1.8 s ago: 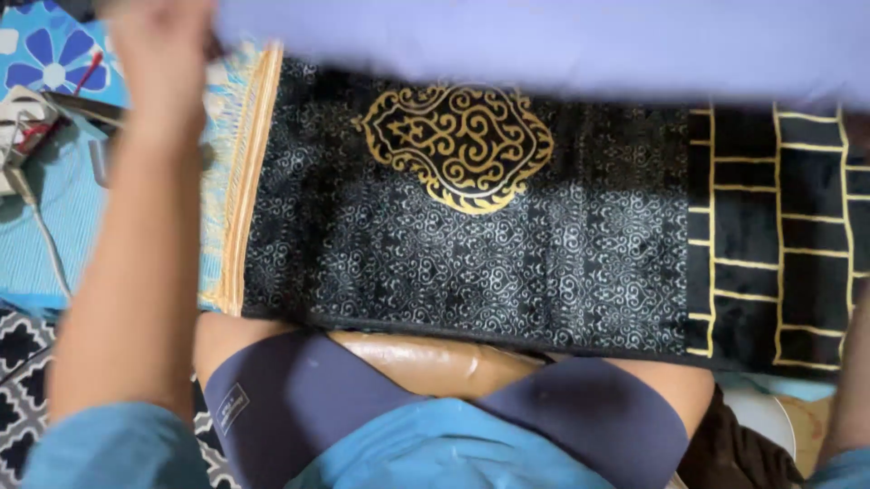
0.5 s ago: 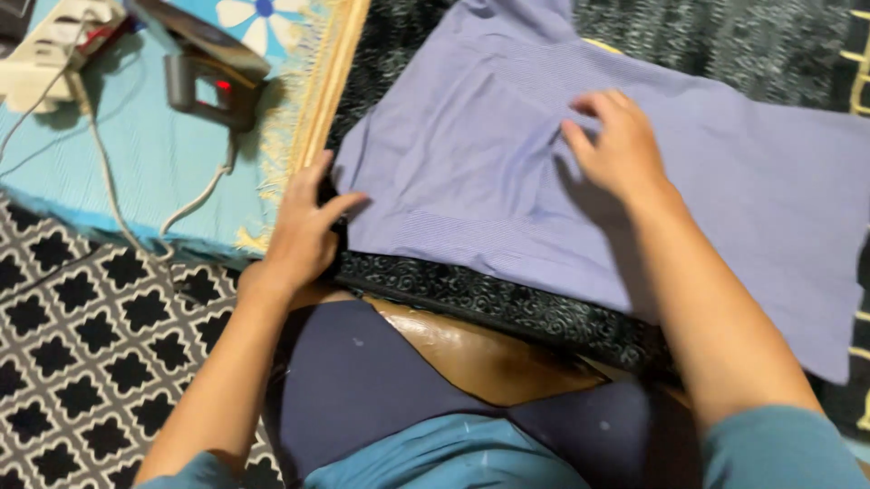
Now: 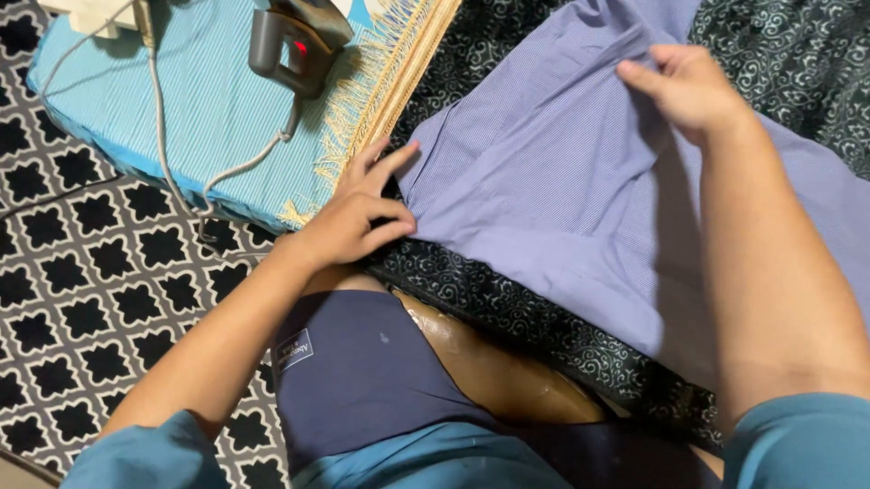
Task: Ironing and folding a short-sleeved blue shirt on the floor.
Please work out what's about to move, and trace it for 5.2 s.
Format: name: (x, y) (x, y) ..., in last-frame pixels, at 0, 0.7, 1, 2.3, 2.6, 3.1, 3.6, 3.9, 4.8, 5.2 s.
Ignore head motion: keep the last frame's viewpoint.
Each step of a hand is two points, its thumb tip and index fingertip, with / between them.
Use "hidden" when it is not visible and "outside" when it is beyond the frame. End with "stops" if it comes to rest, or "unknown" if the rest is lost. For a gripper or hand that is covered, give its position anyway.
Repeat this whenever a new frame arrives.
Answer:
blue striped short-sleeved shirt: (639, 190) (640, 196) (643, 208) (622, 213) (625, 216) (649, 219) (649, 219) (649, 219) (622, 207) (608, 203)
corded grey clothes iron: (299, 43) (299, 43) (299, 43) (299, 43) (299, 43) (299, 43) (299, 43) (190, 4) (571, 273) (460, 247)
left hand: (407, 233)/(411, 224) (404, 213)/(398, 214) (406, 221)/(398, 216) (636, 270)/(624, 252) (647, 257)/(635, 241) (536, 233)/(541, 211) (307, 209)/(274, 185) (268, 200)/(208, 167) (386, 213)/(374, 233) (386, 215)/(383, 226)
right hand: (621, 70)/(616, 71) (629, 66)/(638, 70) (730, 144)/(749, 130) (841, 332)/(859, 354) (839, 334)/(855, 360) (779, 307)/(796, 309) (253, 100)/(289, 58) (249, 35)/(261, 34) (552, 291)/(568, 268) (453, 264)/(484, 251)

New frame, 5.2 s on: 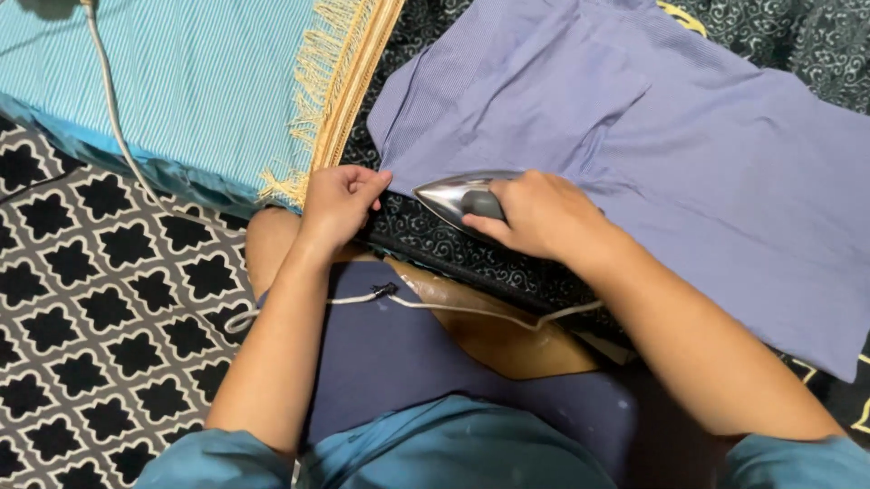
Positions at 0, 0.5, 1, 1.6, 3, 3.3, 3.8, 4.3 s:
blue striped short-sleeved shirt: (618, 149) (638, 165) (684, 169) (684, 169) (684, 169) (684, 169) (684, 169) (628, 173)
corded grey clothes iron: (487, 206) (649, 267) (659, 256) (764, 295) (850, 327) (795, 327) (735, 305) (541, 249)
left hand: (388, 178)/(386, 190) (398, 178)/(387, 191) (585, 215)/(609, 165) (676, 288)/(718, 233) (591, 275)/(605, 218) (630, 309)/(666, 263) (452, 186)/(418, 151) (400, 182)/(413, 178)
right hand: (472, 224)/(499, 208) (634, 267)/(660, 267) (673, 228)/(682, 239) (795, 269)/(797, 286) (852, 335)/(868, 339) (781, 344)/(817, 340) (710, 320)/(747, 326) (515, 257)/(542, 253)

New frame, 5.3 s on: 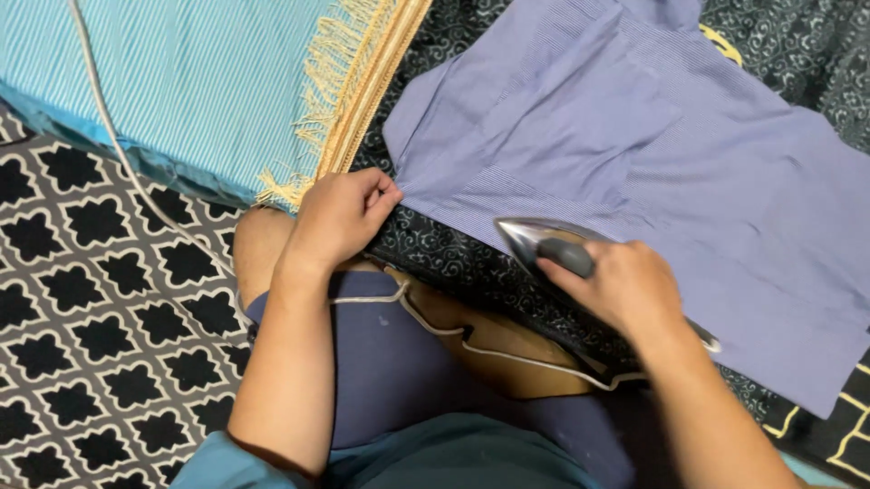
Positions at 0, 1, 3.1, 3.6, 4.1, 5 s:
blue striped short-sleeved shirt: (632, 170) (696, 125) stops
corded grey clothes iron: (571, 265) (698, 266) outside outside outside outside
left hand: (399, 193)/(391, 194) (589, 160)/(588, 108) (357, 270)/(351, 249) (315, 167)/(245, 123) (312, 86)/(221, 23) outside
right hand: (545, 267)/(579, 266) (701, 258)/(715, 258) unknown

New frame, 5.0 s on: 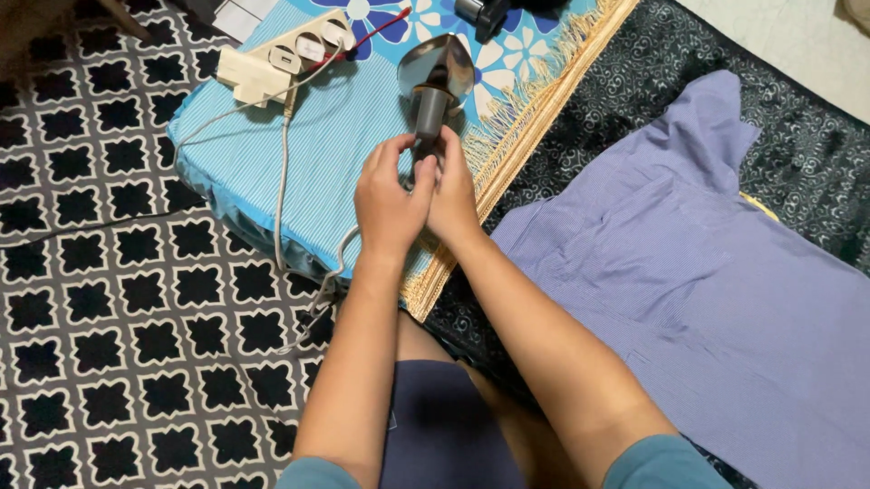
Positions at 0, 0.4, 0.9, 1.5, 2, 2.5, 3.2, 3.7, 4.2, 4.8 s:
blue striped short-sleeved shirt: (714, 285) (714, 285) (714, 285) (714, 285) (714, 285) (714, 285) (714, 285) (726, 338) (676, 344) (667, 349)
corded grey clothes iron: (434, 90) (438, 98) (428, 101) (429, 119) (435, 118) (439, 136) stops
left hand: (428, 159)/(413, 138) (426, 154)/(413, 141) (434, 145)/(418, 132) (444, 159)/(423, 142) (452, 162)/(424, 147) (458, 173)/(393, 150) (496, 248)/(461, 216) (508, 259)/(492, 211) (636, 109)/(629, 104) (662, 156)/(688, 119)
right hand: (421, 159)/(435, 125) (426, 168)/(435, 129) (442, 196)/(444, 158) (453, 210)/(456, 176) (514, 271)/(506, 258) (709, 382)/(706, 371) outside outside (704, 168)/(715, 162) (759, 236)/(753, 216)

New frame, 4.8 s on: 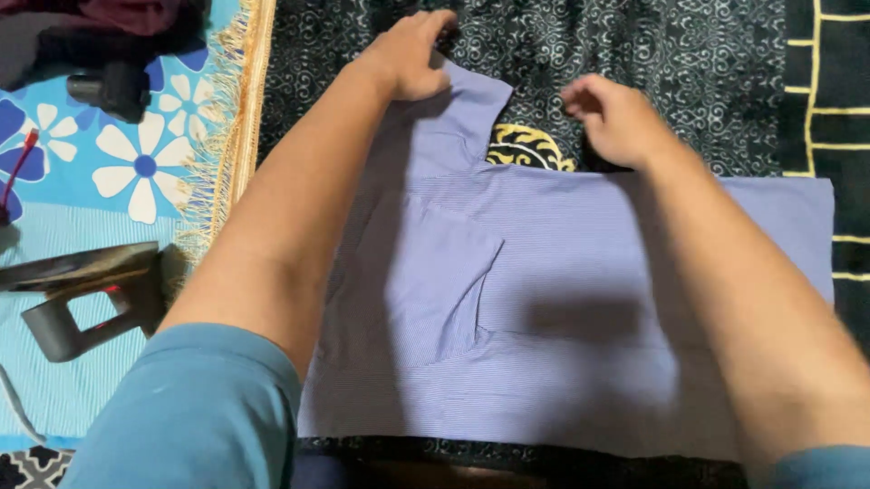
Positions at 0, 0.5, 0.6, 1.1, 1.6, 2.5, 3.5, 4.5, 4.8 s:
blue striped short-sleeved shirt: (544, 285) (540, 280) (540, 294) (546, 365) (538, 383) (529, 420) (494, 366) (502, 374) (524, 343)
right hand: (588, 115)/(572, 93) (738, 192)/(744, 177) (748, 196)/(759, 191) (752, 323)/(747, 313) (738, 368)/(736, 359) (474, 482)/(474, 444) (384, 468)/(389, 466) (685, 333)/(705, 322) (820, 272)/(825, 300)

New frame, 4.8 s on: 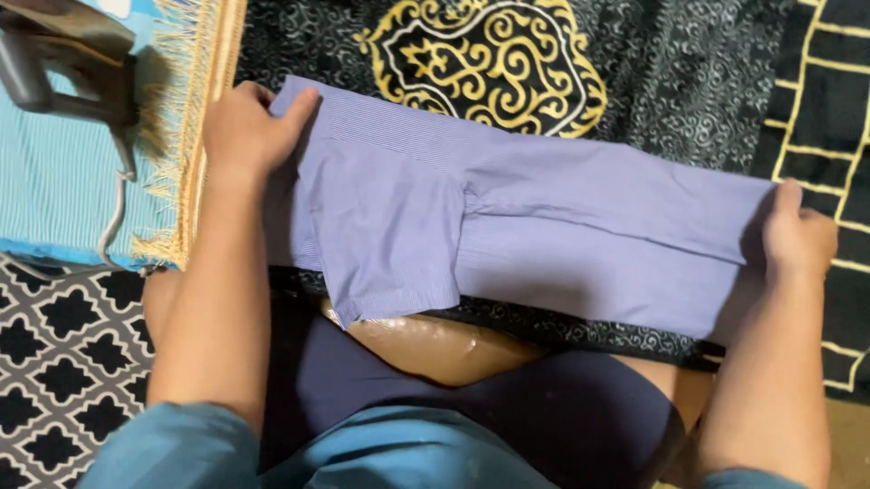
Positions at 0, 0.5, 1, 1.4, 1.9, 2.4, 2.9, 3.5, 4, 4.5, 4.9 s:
blue striped short-sleeved shirt: (523, 217) (542, 216) (551, 146) (535, 150) (552, 146) (549, 145) (548, 145) (547, 135) (522, 128) stops
left hand: (312, 99)/(264, 99) (328, 117)/(325, 116) (325, 32)/(299, 11) (304, 178)/(249, 152) (456, 172)/(457, 151) (531, 143)/(529, 137) (534, 119)/(531, 124) (541, 149)/(535, 149) (547, 95)/(547, 113) (526, 116)/(542, 102) (518, 95)/(539, 94)
right hand: (787, 187)/(786, 219) (793, 186)/(790, 185) (834, 118)/(852, 115) (817, 150)/(818, 187) (785, 180)/(810, 159) (700, 167)/(703, 160) (715, 155)/(718, 154) (741, 169)/(753, 158) (795, 132)/(773, 159) (825, 143)/(805, 121) (827, 69)/(826, 103)

